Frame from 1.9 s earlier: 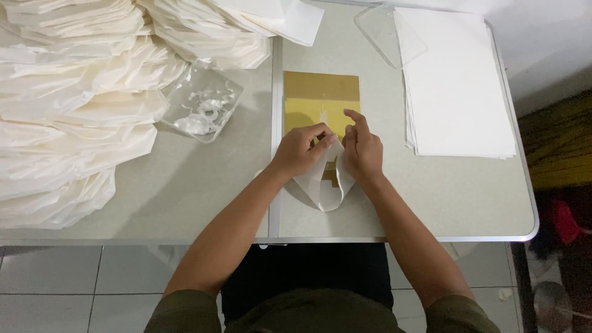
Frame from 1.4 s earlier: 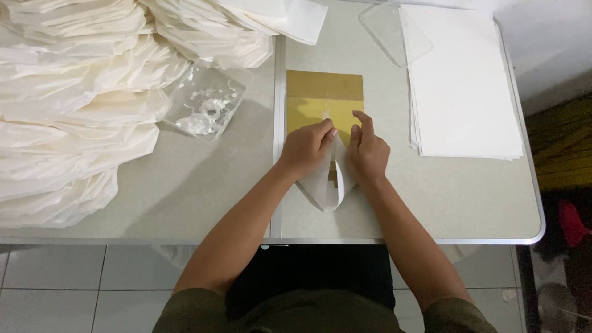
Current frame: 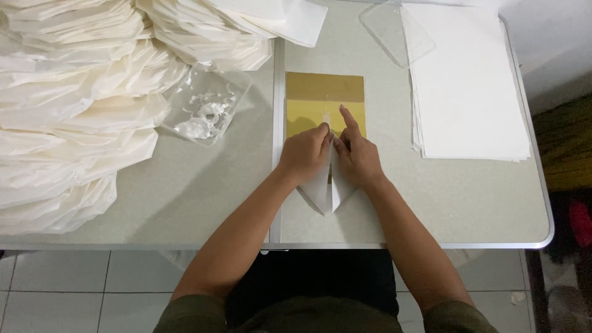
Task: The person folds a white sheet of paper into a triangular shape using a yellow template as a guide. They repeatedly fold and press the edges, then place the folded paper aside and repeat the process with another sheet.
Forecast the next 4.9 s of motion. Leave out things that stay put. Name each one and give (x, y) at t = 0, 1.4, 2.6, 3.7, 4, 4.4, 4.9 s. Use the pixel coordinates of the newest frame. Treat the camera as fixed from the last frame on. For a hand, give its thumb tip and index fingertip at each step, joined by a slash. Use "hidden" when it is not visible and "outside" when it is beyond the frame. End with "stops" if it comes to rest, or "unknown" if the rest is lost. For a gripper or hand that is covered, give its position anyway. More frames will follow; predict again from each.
left hand: (328, 138)/(326, 143) (325, 132)/(313, 130) (326, 134)/(316, 119) (328, 123)/(318, 112) stops
right hand: (337, 141)/(344, 108) (334, 134)/(339, 106) (333, 130)/(355, 98) (349, 171)/(370, 139) (329, 199)/(360, 154) (332, 198)/(359, 155) (343, 141)/(368, 115)

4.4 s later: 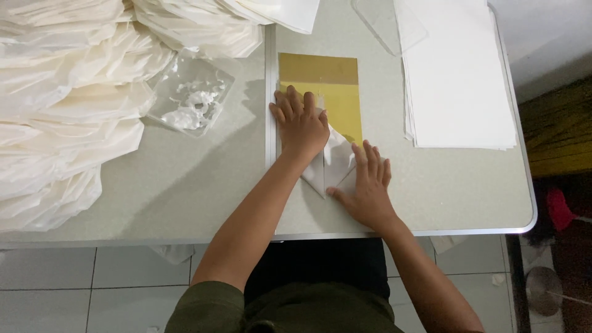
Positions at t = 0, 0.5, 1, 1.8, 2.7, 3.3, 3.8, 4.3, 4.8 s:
left hand: (322, 113)/(310, 103) (322, 110)/(309, 100) (318, 113)/(311, 104) (319, 112)/(309, 100) (321, 114)/(318, 113) (318, 113)/(317, 113) (318, 115)/(315, 113) (316, 116)/(315, 111) (320, 111)/(316, 102)
right hand: (326, 189)/(352, 145) (335, 131)/(361, 104) (323, 116)/(353, 89) (343, 171)/(365, 138) (340, 175)/(334, 135) (335, 169)/(330, 116) (332, 167)/(329, 114) (338, 155)/(341, 105) (327, 128)/(335, 96)

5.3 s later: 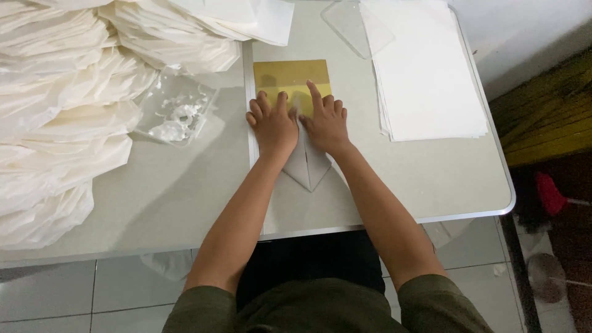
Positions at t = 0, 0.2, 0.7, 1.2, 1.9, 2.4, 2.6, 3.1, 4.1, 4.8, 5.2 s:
left hand: (293, 110)/(286, 102) (290, 115)/(285, 103) (273, 145)/(270, 123) (280, 164)/(268, 134) (310, 196)/(290, 147) (305, 169)/(284, 135) (288, 138)/(282, 133) (285, 133)/(284, 132) (288, 134)/(289, 130) (285, 136)/(286, 132) (292, 139)/(289, 132)
right hand: (301, 116)/(311, 83) (301, 116)/(311, 82) (303, 115)/(310, 85) (303, 115)/(309, 86) (303, 116)/(309, 87) (303, 115)/(313, 86) (311, 112)/(317, 86) (330, 124)/(327, 95) (320, 134)/(320, 100) (318, 136)/(316, 106) (314, 137)/(311, 114)

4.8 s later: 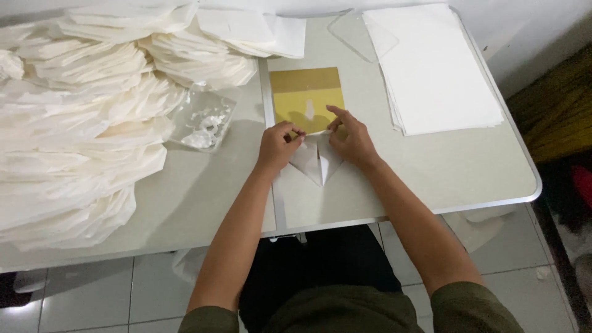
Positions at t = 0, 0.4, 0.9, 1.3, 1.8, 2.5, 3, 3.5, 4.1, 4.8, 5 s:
left hand: (302, 138)/(302, 134) (308, 140)/(306, 134) (304, 141)/(305, 137) (305, 144)/(306, 143) (306, 149)/(309, 142) (311, 141)/(309, 144) (311, 153)/(313, 149) (309, 151)/(309, 150) (309, 155)/(305, 140) stops
right hand: (332, 137)/(329, 109) (330, 138)/(324, 117) (331, 139)/(334, 133) (329, 145)/(320, 118) (328, 150)/(319, 124) (327, 148)/(320, 130) (328, 152)/(319, 134) (323, 152)/(314, 129) (321, 159)/(317, 130) (324, 167)/(317, 156) (321, 169)/(318, 158)

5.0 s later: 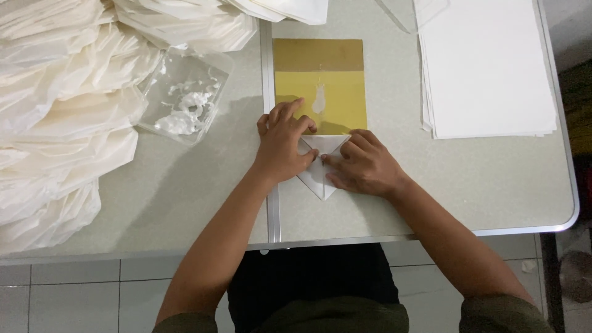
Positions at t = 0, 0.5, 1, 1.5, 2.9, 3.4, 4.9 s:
left hand: (315, 151)/(313, 134) (313, 148)/(315, 131) (320, 140)/(309, 140) (319, 152)/(315, 133) (314, 143)/(314, 132) (314, 143)/(314, 133) (323, 202)/(324, 197)
right hand: (327, 174)/(324, 160) (283, 151)/(278, 112) (175, 173)/(173, 131) (301, 146)/(268, 119) (327, 175)/(324, 157) (336, 175)/(332, 140) (336, 143)/(328, 115)

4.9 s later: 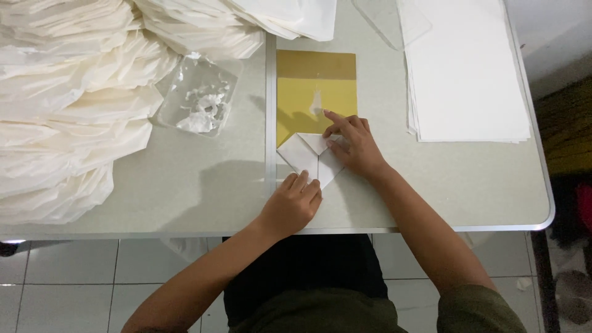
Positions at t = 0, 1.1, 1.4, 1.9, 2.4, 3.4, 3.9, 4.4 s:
left hand: (317, 196)/(318, 192) (319, 188)/(319, 185) (319, 192)/(318, 191) (319, 197)/(322, 192) (320, 175)/(322, 172) (318, 166)/(317, 167) (313, 153)/(312, 158) (312, 154)/(312, 157)
right hand: (330, 143)/(324, 116) (329, 144)/(322, 118) (329, 144)/(321, 118) (329, 145)/(322, 118) (330, 145)/(323, 116) (331, 146)/(322, 117) (331, 145)/(322, 123) (328, 160)/(322, 132)

